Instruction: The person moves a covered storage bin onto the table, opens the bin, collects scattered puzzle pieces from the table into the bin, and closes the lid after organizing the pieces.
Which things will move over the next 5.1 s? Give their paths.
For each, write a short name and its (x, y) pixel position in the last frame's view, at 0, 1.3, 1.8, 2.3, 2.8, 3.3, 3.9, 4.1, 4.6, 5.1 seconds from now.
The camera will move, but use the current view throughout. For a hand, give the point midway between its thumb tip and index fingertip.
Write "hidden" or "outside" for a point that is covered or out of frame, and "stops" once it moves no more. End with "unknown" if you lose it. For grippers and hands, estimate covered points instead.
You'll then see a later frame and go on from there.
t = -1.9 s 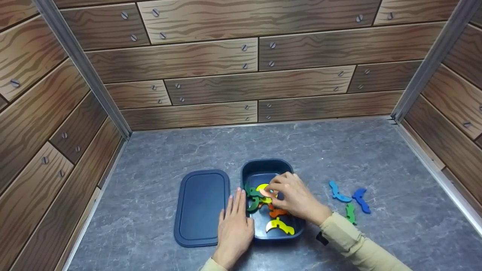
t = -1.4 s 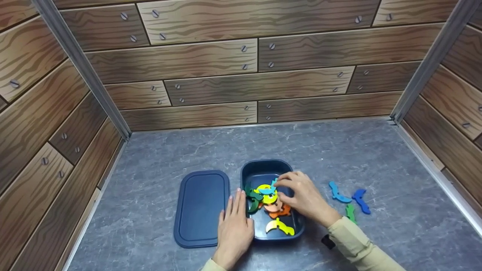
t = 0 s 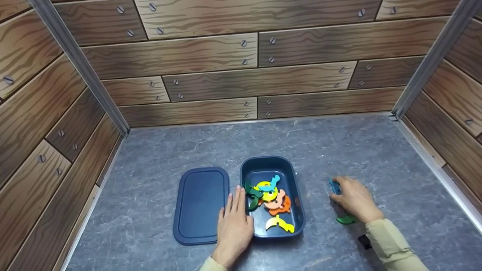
sky blue puzzle piece: (335, 187) (334, 182) (331, 174) (328, 169) (324, 167) (318, 165) (307, 166) (302, 167) (291, 170) (278, 178)
right hand: (336, 189) (336, 185) (335, 177) (333, 173) (331, 170) (324, 170) (314, 172) (310, 173) (298, 176) (285, 184)

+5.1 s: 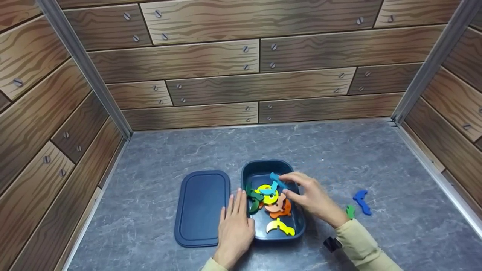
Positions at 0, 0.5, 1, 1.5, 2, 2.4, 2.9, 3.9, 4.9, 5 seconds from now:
sky blue puzzle piece: (279, 181) (269, 183) (261, 191) stops
right hand: (286, 187) (278, 190) (273, 191) (284, 192) (304, 195) (336, 205) (348, 215) stops

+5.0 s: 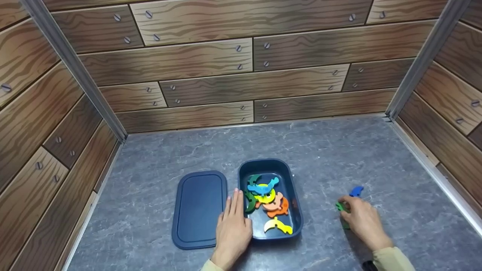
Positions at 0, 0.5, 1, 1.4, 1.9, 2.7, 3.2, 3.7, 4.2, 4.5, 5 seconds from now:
green puzzle piece: (341, 209) (339, 208) (334, 199) (328, 195) (321, 189) (304, 182) (294, 182) (273, 183) (268, 186) (265, 195) (273, 194)
right hand: (343, 209) (341, 208) (336, 197) (331, 189) (325, 182) (309, 177) (298, 176) (278, 183) (271, 187) (267, 187) (277, 186)

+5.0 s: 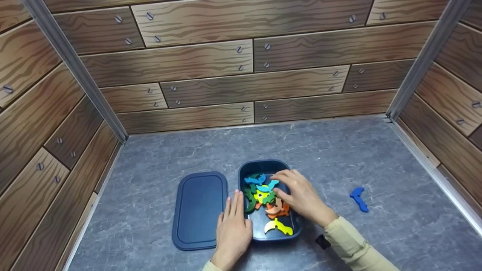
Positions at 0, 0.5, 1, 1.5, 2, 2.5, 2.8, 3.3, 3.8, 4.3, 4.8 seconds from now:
dark blue puzzle piece: (358, 198) (358, 198) (357, 195) (356, 193) (356, 195) (356, 196) (354, 195) (349, 191) (343, 181) (330, 179) (323, 177)
right hand: (278, 187) (302, 186) (333, 187) (358, 193) (362, 199) (361, 199) (359, 198) (355, 193) (347, 183) (335, 180) (328, 176)

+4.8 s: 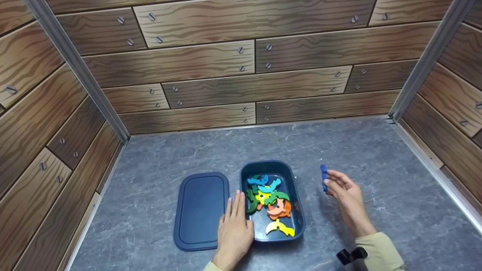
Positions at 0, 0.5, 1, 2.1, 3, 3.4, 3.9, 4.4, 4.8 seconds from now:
dark blue puzzle piece: (325, 178) (313, 174) (301, 173) (269, 183) (267, 198) stops
right hand: (330, 177) (319, 176) (307, 176) (279, 188) (276, 187) (275, 192) (260, 202) (237, 217) (224, 225)

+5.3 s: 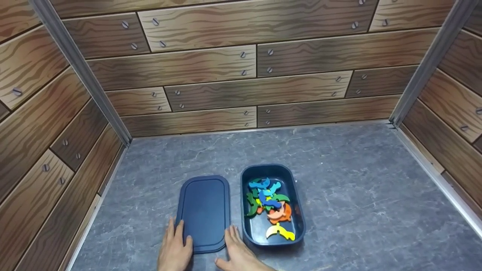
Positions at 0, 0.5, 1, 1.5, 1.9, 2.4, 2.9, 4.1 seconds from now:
navy blue bin lid: (203, 214) (203, 214) (203, 215) (202, 222) (201, 223) (201, 218) (215, 211) (259, 199)
left hand: (195, 230) (194, 231) (191, 228) (183, 233) (183, 233) (181, 228) (193, 220) (237, 208)
right hand: (228, 243) (230, 242) (230, 235) (234, 235) (235, 235) (235, 233) (247, 225) (294, 207)

